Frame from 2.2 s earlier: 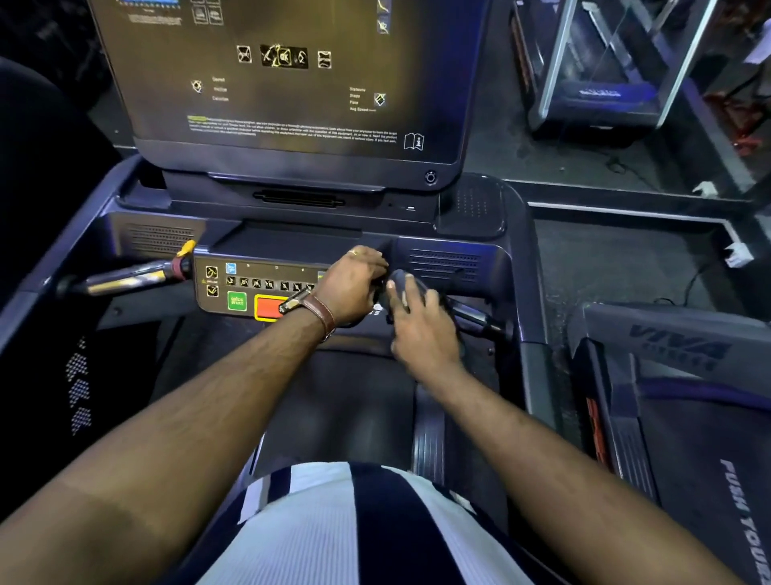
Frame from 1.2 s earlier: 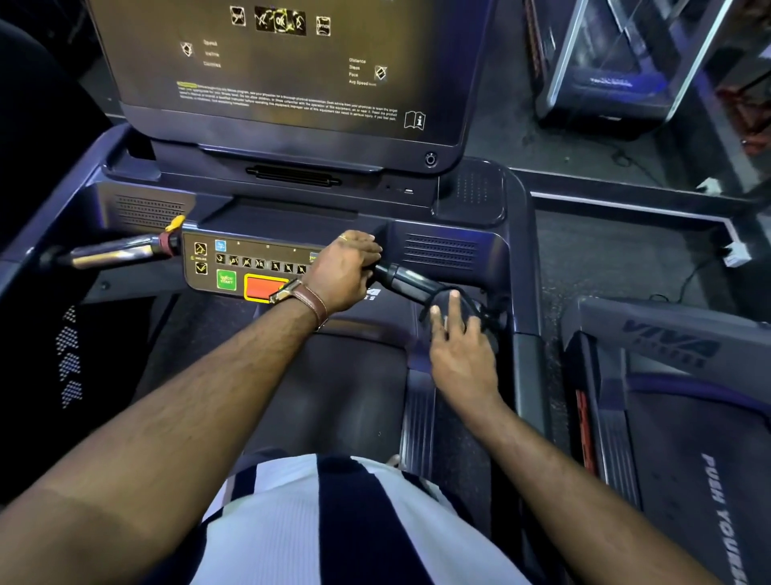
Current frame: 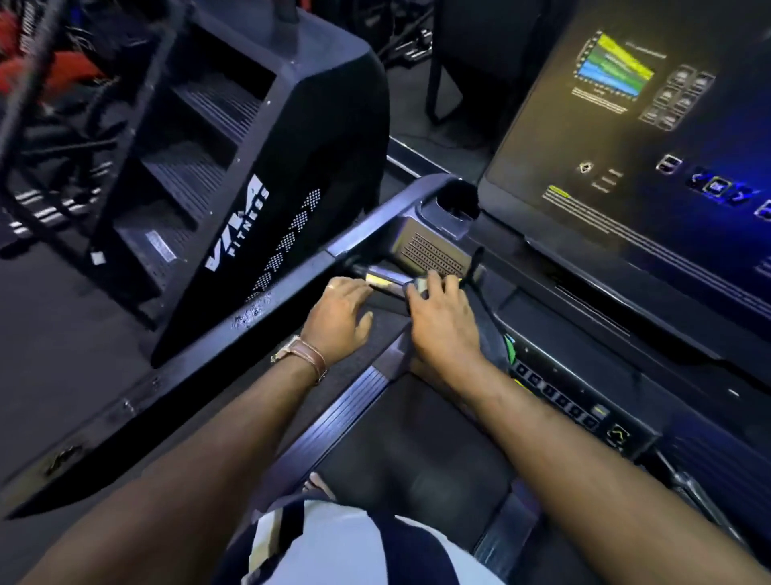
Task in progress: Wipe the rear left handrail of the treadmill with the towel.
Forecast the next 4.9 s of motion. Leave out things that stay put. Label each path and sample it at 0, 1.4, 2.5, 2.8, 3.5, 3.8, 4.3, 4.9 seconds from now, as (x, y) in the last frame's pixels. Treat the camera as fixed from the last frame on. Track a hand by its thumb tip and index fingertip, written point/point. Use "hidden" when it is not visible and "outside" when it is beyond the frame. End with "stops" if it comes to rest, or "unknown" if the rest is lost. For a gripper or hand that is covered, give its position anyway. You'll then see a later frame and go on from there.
dark grey and green towel: (472, 323) (479, 315) (411, 295) (433, 300) (435, 299) (454, 317) (441, 304) (425, 296)
left hand: (364, 316)/(364, 290) (343, 301)/(355, 272) (346, 292)/(354, 274) (338, 305)/(345, 279) (340, 305)/(360, 266) (338, 297)/(359, 267) (342, 298)/(358, 271) (332, 295)/(339, 263)
right hand: (427, 311)/(422, 291) (423, 289)/(433, 286) (376, 303)/(375, 287) (390, 301)/(383, 284) (399, 281)/(413, 288) (411, 299)/(425, 284) (411, 290)/(407, 278) (385, 290)/(373, 272)

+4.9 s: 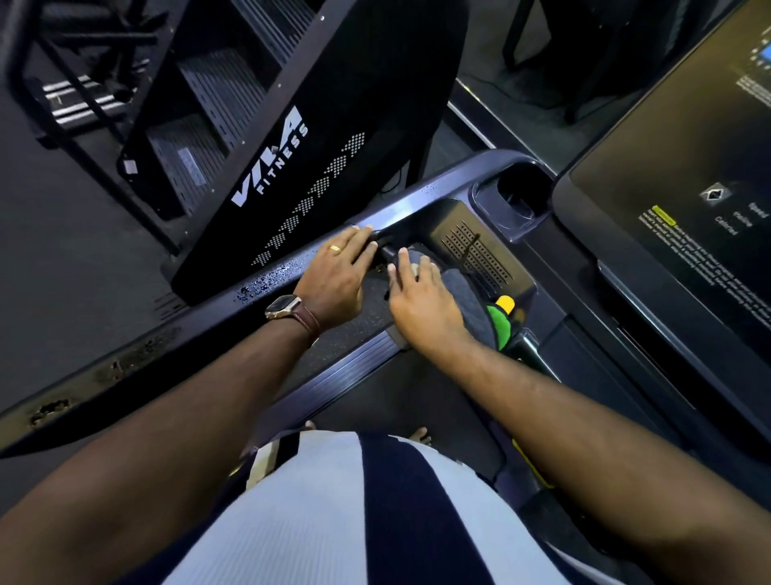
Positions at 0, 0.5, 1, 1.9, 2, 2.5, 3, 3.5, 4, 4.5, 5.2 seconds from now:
dark grey and green towel: (458, 304) (441, 318) (520, 344) (466, 305) (489, 324) (519, 343) (479, 303) (383, 343) (118, 388) (134, 370) (116, 359)
left hand: (353, 283)/(367, 245) (341, 290)/(357, 246) (345, 289)/(360, 243) (347, 292)/(362, 245) (347, 292)/(362, 245) (352, 285)/(363, 244) (350, 299)/(360, 250) (293, 324)/(310, 280) outside/(4, 400) outside outside
right hand: (413, 289)/(404, 263) (416, 283)/(422, 263) (470, 316)/(473, 302) (431, 293)/(430, 282) (445, 304)/(446, 294) (462, 312)/(451, 290) (427, 294)/(423, 288) (343, 294)/(343, 285) (84, 417)/(62, 387) (66, 421)/(51, 387) (44, 385)/(63, 392)

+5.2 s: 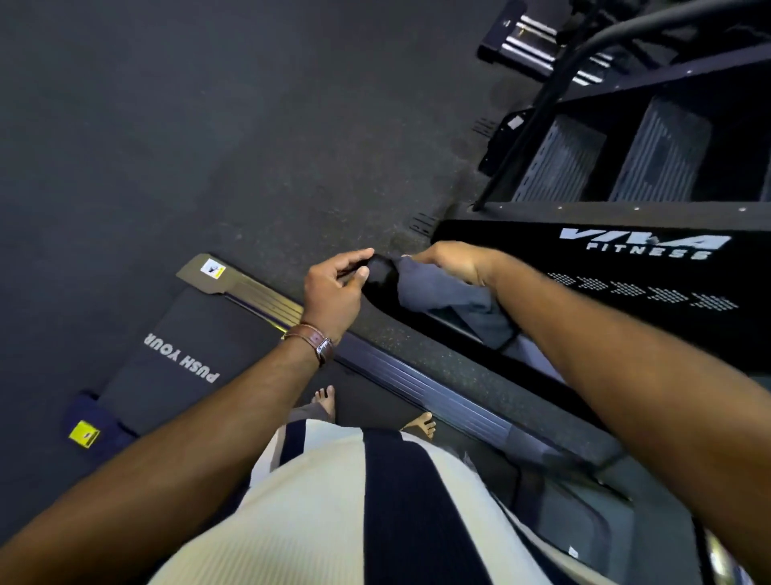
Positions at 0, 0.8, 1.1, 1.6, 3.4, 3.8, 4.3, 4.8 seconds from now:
dark grey and green towel: (452, 299) (441, 294) (455, 308) (447, 321) (415, 256) (392, 293) (461, 305) (452, 331)
left hand: (362, 271)/(369, 252) (346, 261)/(368, 265) (328, 247)/(368, 265) (326, 243)/(367, 267) (377, 277)/(326, 269) (350, 280)/(346, 266) (354, 273)/(376, 278) (370, 268)/(376, 258)
right hand: (411, 266)/(406, 278) (380, 295)/(368, 264) (397, 339)/(387, 314) (391, 355)/(387, 333) (374, 238)/(368, 241) (357, 281)/(363, 272) (400, 313)/(391, 277) (420, 281)/(441, 289)

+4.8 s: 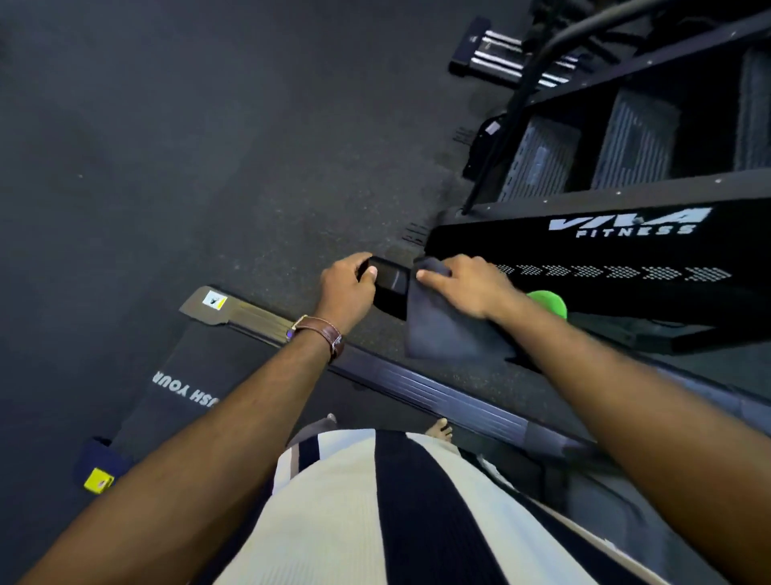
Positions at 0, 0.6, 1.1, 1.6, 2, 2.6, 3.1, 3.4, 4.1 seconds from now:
dark grey and green towel: (455, 321) (449, 293) (461, 330) (418, 328) (431, 329) (490, 353) (489, 321) (496, 325) (501, 316)
left hand: (370, 270)/(374, 260) (388, 262)/(391, 266) (425, 278)/(420, 282) (436, 296)/(436, 281) (432, 290)/(432, 278) (447, 290)/(429, 277) (441, 296)/(442, 286) (446, 293)/(442, 290) (461, 284)/(452, 291)
right hand: (419, 276)/(440, 283) (417, 269)/(416, 280) (423, 310)/(457, 289) (474, 336)/(456, 332) (478, 337)/(471, 330) (486, 290)/(504, 301) (472, 272)/(483, 289) (492, 287)/(497, 303) (487, 289)/(488, 309)

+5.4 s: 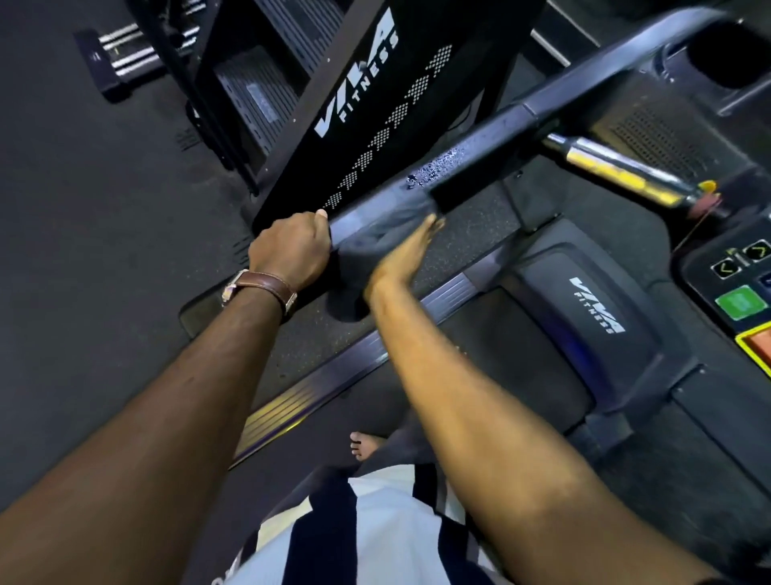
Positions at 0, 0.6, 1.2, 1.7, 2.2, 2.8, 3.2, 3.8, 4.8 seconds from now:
dark grey and green towel: (376, 244) (390, 223) (417, 209) (426, 195) (440, 155) (429, 188) (442, 187) (464, 171) (470, 151)
left hand: (322, 209)/(315, 236) (345, 195)/(335, 216) (351, 187)/(344, 205) (355, 179)/(348, 202) (354, 181)/(347, 206) (363, 180)/(355, 209) (422, 156)/(421, 170) (447, 139)/(436, 163) (428, 102)/(415, 111)
right hand: (420, 211)/(427, 216) (421, 193)/(444, 186) (392, 157)/(403, 166) (384, 157)/(400, 169) (384, 132)/(419, 143) (379, 159)/(398, 162) (450, 173)/(467, 138) (509, 118)/(503, 150) (429, 132)/(442, 143)

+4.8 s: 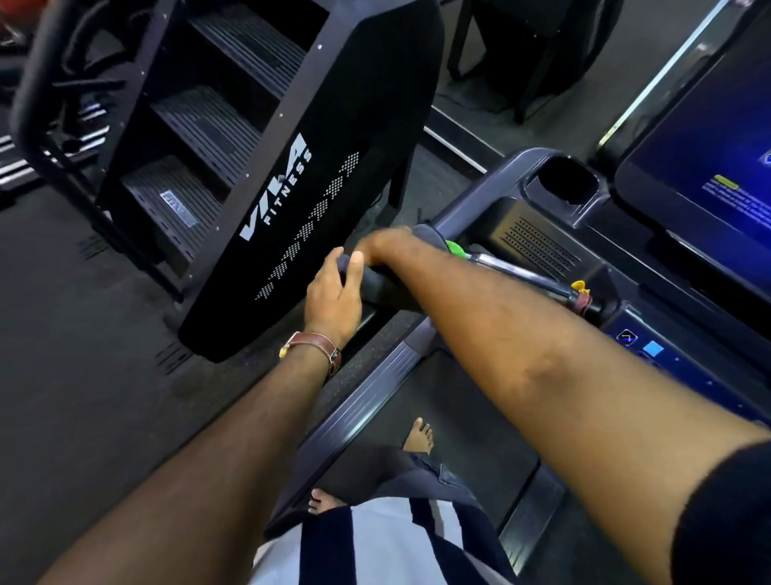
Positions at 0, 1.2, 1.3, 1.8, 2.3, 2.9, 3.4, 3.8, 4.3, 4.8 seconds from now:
dark grey and green towel: (395, 273) (417, 264) (414, 262) (398, 272) (398, 260) (432, 236) (448, 233) (457, 216) (480, 201) (446, 222)
left hand: (355, 253)/(343, 251) (397, 242)/(385, 289) (389, 242)/(382, 289) (389, 237)/(368, 268) (373, 257)/(366, 282) (410, 243)/(399, 269) (413, 235)/(408, 261) (413, 235)/(404, 260) (419, 222)/(407, 252) (414, 226)/(407, 253)
right hand: (357, 263)/(370, 266) (414, 235)/(425, 246) (411, 227)/(420, 238) (422, 261)/(432, 265) (426, 228)/(440, 228) (444, 208)/(487, 209) (428, 195)/(433, 182) (433, 193)/(444, 199) (458, 172)/(465, 174) (431, 216)/(440, 224)

